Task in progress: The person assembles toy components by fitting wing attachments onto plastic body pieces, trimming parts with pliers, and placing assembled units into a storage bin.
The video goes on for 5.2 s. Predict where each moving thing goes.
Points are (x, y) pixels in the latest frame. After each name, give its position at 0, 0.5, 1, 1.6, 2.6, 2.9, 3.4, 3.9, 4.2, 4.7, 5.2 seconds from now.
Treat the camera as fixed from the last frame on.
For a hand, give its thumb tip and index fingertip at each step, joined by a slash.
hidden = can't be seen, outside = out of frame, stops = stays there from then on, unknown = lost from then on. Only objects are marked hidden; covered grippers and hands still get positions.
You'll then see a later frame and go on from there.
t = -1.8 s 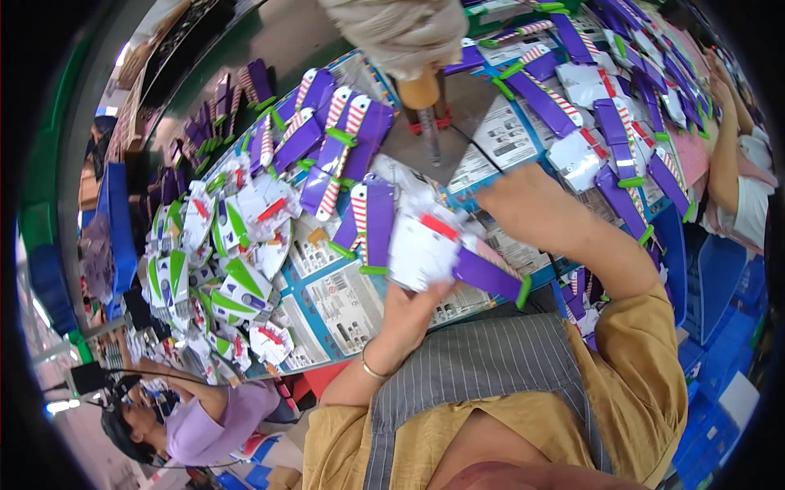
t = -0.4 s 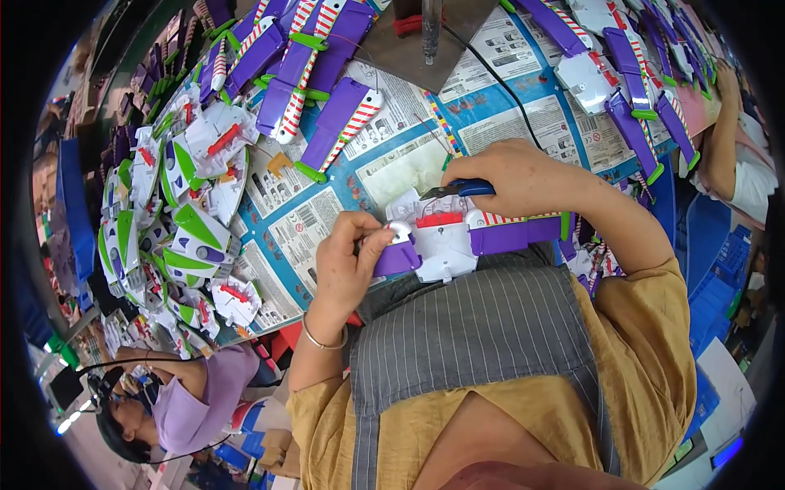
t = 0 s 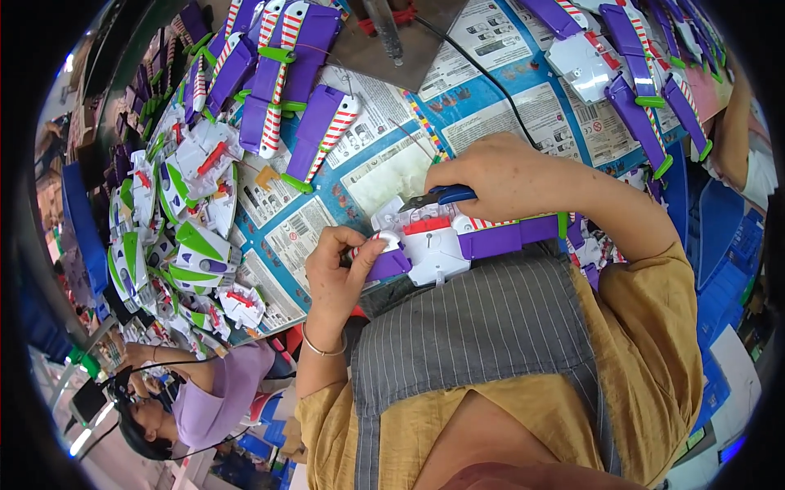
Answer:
blue-handled pliers: (442, 196) (444, 201) (446, 204) (444, 203) (438, 172) (439, 171) (445, 146) (437, 79) stops
white toy body with red clip: (432, 245) (432, 249) (433, 251) (432, 250) (432, 229) (432, 228) (423, 212) (396, 138) stops
purple striped toy wing: (378, 260) (376, 266) (378, 271) (377, 263) (343, 210) (343, 208) (333, 186) (312, 93) (317, 82) stops
left hand: (381, 244)/(358, 245) (380, 251)/(353, 250) (381, 256)/(357, 252) (384, 248)/(357, 244) (390, 222)/(401, 193) (389, 220)/(401, 194) (374, 194)/(389, 170) (332, 112)/(364, 93) stops
right hand: (465, 205)/(443, 190) (466, 208)/(443, 192) (469, 210)/(445, 196) (463, 212)/(446, 192) (477, 149)/(462, 141) (483, 157)/(463, 142) (480, 139)/(470, 132) (477, 82)/(454, 73) stops

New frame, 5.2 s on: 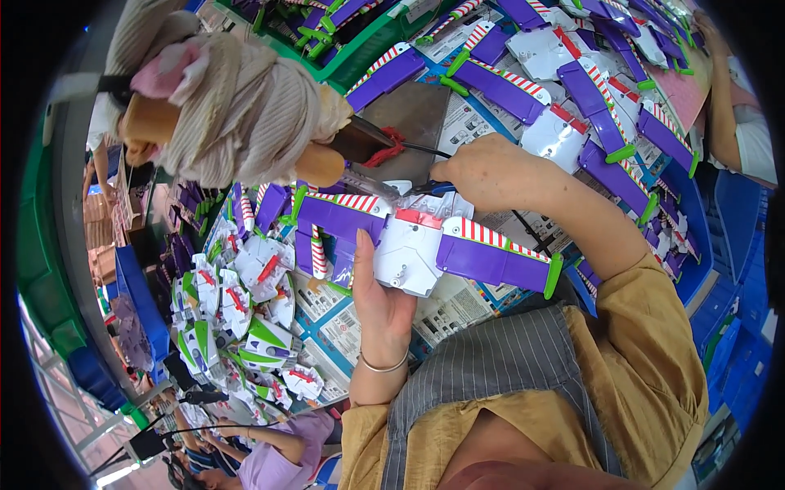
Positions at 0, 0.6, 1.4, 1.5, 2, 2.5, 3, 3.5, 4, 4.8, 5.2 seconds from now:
blue-handled pliers: (435, 187) (484, 233) (485, 230) (486, 232) (559, 251) (660, 45) (479, 44) (572, 21) (506, 297) (480, 312) (489, 286)
white toy body with red clip: (411, 249) (483, 289) (474, 284) (476, 284) (506, 280) (601, 47) hidden hidden hidden hidden hidden
purple striped toy wing: (341, 213) (419, 272) (407, 267) (409, 264) (428, 268) hidden hidden hidden hidden hidden hidden
white toy body with red clip: (263, 265) (263, 265) (380, 324) (385, 330) (380, 334) (404, 321) (413, 296) (395, 299) (390, 312) (397, 311) (409, 322)
purple striped toy wing: hidden hidden hidden hidden hidden (479, 45) (450, 43) (530, 35) (481, 337) (478, 259) (480, 299)
left hand: (356, 235)/(381, 211) (307, 303)/(305, 278) (418, 340)/(411, 329) (437, 341)/(429, 330) (435, 338)/(436, 323) (393, 341)/(394, 328) (444, 320)/(437, 306) (446, 313)/(428, 292) (460, 335)/(459, 325) (409, 308)/(376, 275) (418, 318)/(389, 276)
right hand: (470, 184)/(450, 177) (512, 231)/(506, 225) (518, 225)/(509, 219) (515, 226)/(506, 219) (546, 259)/(532, 231) (644, 45)/(638, 40) (504, 53)/(459, 30) (550, 35)/(532, 10) (485, 340)/(477, 311) (477, 287)/(460, 285) (496, 292)/(444, 286)

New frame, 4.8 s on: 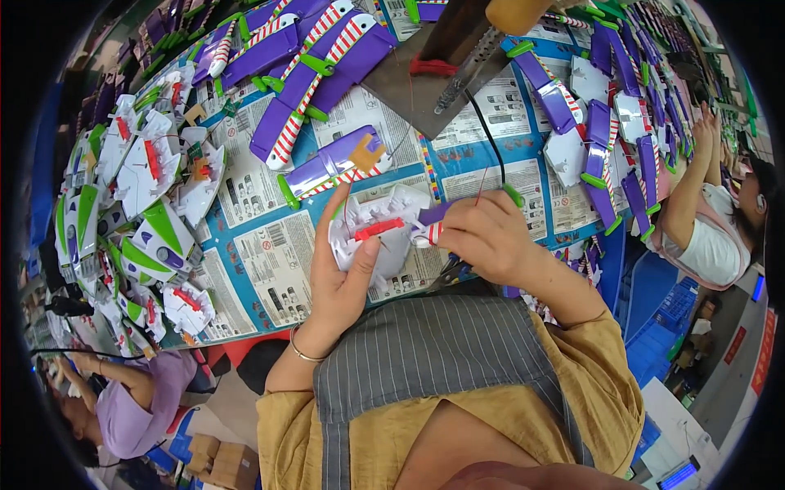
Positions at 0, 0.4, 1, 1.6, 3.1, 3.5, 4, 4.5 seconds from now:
blue-handled pliers: (454, 271) (471, 246) (459, 208) (440, 178) (438, 126) (442, 125) (476, 219) (446, 217)
white toy body with red clip: (375, 236) (393, 253) (365, 224) (374, 202) (398, 128) (403, 126) (429, 247) (409, 244)
purple striped toy wing: (460, 217) (446, 259) (439, 245) (442, 237) (452, 181) (453, 179) (476, 270) (465, 269)
left hand: (376, 240)/(343, 190) (390, 254)/(362, 196) (399, 245)/(380, 214) (402, 223)/(380, 191) (420, 159)/(392, 127) (418, 154)/(398, 129) (384, 290)/(395, 227) (323, 182)/(320, 117)
right hand: (455, 243)/(445, 233) (466, 257)/(432, 227) (472, 222)/(461, 189) (473, 176)/(468, 166) (457, 144)/(453, 127) (458, 142)/(457, 127) (500, 214)/(499, 214) (462, 231)/(428, 172)

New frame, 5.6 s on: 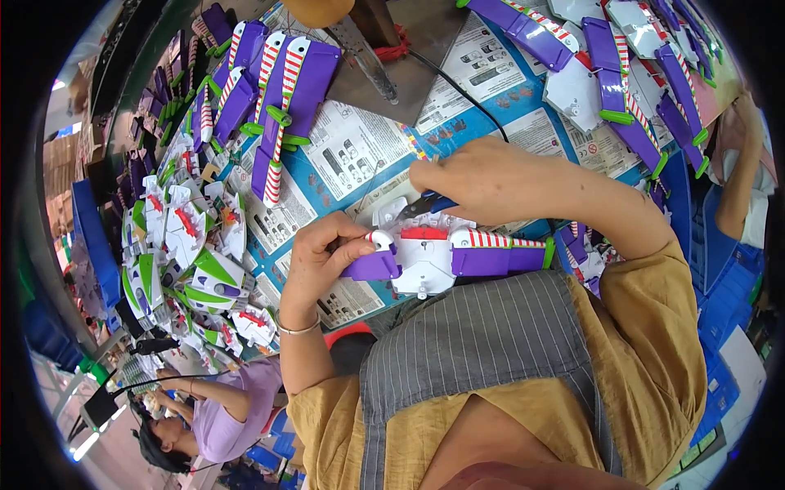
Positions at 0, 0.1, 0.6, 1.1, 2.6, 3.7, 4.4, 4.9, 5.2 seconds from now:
blue-handled pliers: (429, 203) (437, 209) (448, 211) (455, 200) (424, 103) (426, 104) (500, 137) (457, 212) (460, 207)
white toy body with red clip: (423, 255) (425, 256) (425, 257) (422, 240) (390, 161) (393, 168) (451, 246) (443, 265) (444, 262)
purple striped toy wing: (500, 254) (503, 252) (505, 251) (504, 244) (485, 199) (492, 197) (531, 248) (515, 273) (511, 272)
purple striped toy wing: (368, 257) (369, 262) (367, 261) (332, 239) (318, 106) (326, 105) (379, 241) (351, 270) (351, 264)
left hand: (372, 246)/(364, 235) (373, 250)/(365, 239) (383, 252)/(366, 241) (377, 234)/(392, 207) (332, 134)/(363, 113) (331, 138)/(365, 116) (425, 278)/(421, 231) (422, 253)/(403, 218) (424, 251)/(405, 213)
right hand: (458, 210)/(430, 186) (456, 213)/(442, 186) (453, 228)/(433, 200) (484, 193)/(460, 181) (459, 107)/(445, 100) (462, 109)/(442, 100) (490, 183)/(474, 164) (490, 205)/(477, 193) (493, 197)/(474, 189)

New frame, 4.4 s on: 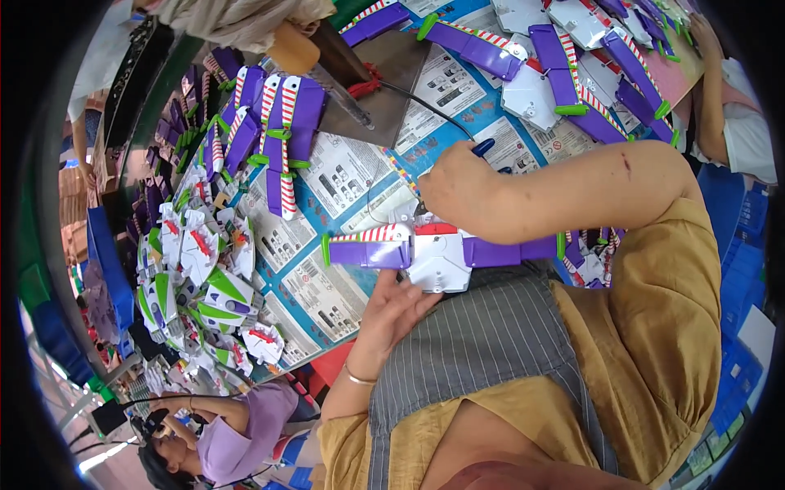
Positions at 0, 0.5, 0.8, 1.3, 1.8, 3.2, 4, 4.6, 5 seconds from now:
blue-handled pliers: (472, 153) (437, 221) (439, 217) (597, 138) (655, 1) outside (518, 94) (527, 40) (453, 237)
white toy body with red clip: (438, 256) (430, 271) (431, 269) (511, 173) outside hidden hidden hidden hidden
purple striped toy wing: (513, 250) (496, 272) (493, 272) (559, 223) (645, 32) hidden hidden hidden hidden
purple striped toy wing: (368, 249) (349, 264) (354, 262) (414, 102) hidden hidden hidden hidden hidden
purple striped toy wing: hidden hidden hidden hidden hidden outside (366, 296) (420, 295) (456, 274)
white toy body with purple wings: (531, 96) (531, 96) (531, 96) (531, 96) (531, 96) (531, 96) (545, 113) (563, 80) (560, 101)
left hand: (415, 286)/(411, 246) (409, 261)/(393, 233) (412, 259)/(395, 230) (290, 260)/(256, 238) (233, 270)/(233, 271) (413, 268)/(410, 248) (398, 275)/(382, 239) (428, 280)/(401, 227) (436, 274)/(402, 217)
right hand: (469, 196)/(453, 181) (466, 212)/(453, 203) (468, 205)/(449, 200) (561, 153)/(549, 121) outside outside (514, 105)/(525, 78) (530, 48)/(526, 26) (446, 264)/(425, 234)

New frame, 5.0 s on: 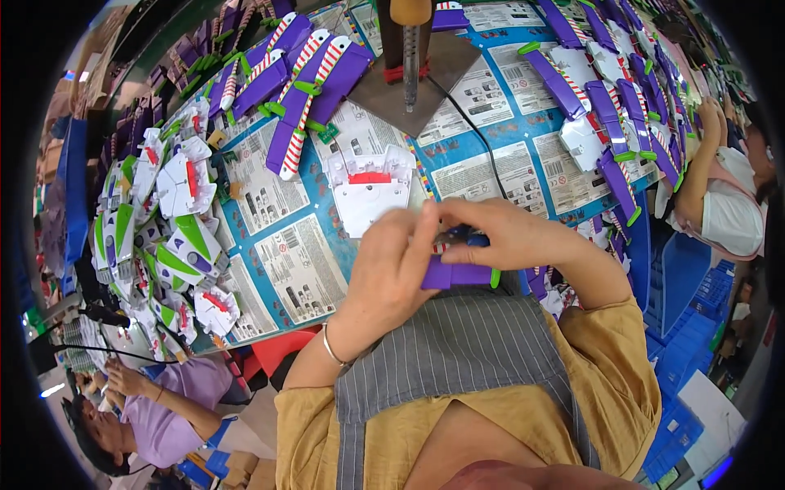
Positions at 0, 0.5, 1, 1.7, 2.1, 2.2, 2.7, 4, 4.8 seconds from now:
blue-handled pliers: (461, 235) (473, 264) (458, 235) (459, 220) (450, 212) (449, 208) (434, 189) (425, 139) (426, 125)
white toy body with red clip: (370, 192) (370, 192) (378, 198) (386, 233) (385, 202) (384, 198) (369, 207) (362, 158) (360, 138)
purple striped toy wing: (456, 272) (424, 299) (458, 189) (442, 237) (436, 228) (440, 229) (438, 231) (436, 199) (438, 179)
left hand: (428, 270)/(426, 201) (408, 267)/(405, 219) (368, 211)/(316, 170) (385, 233)/(360, 187) (416, 232)/(403, 196) (412, 224)/(399, 197) (399, 232)/(383, 204) (386, 176)/(376, 157) (386, 154)/(368, 131)
right hand: (450, 260)/(431, 227) (450, 296)/(442, 277) (461, 217)/(449, 208) (458, 233)/(420, 204) (448, 219)/(426, 180) (456, 214)/(432, 175) (464, 196)/(456, 178) (450, 140)/(450, 134) (451, 131)/(445, 123)

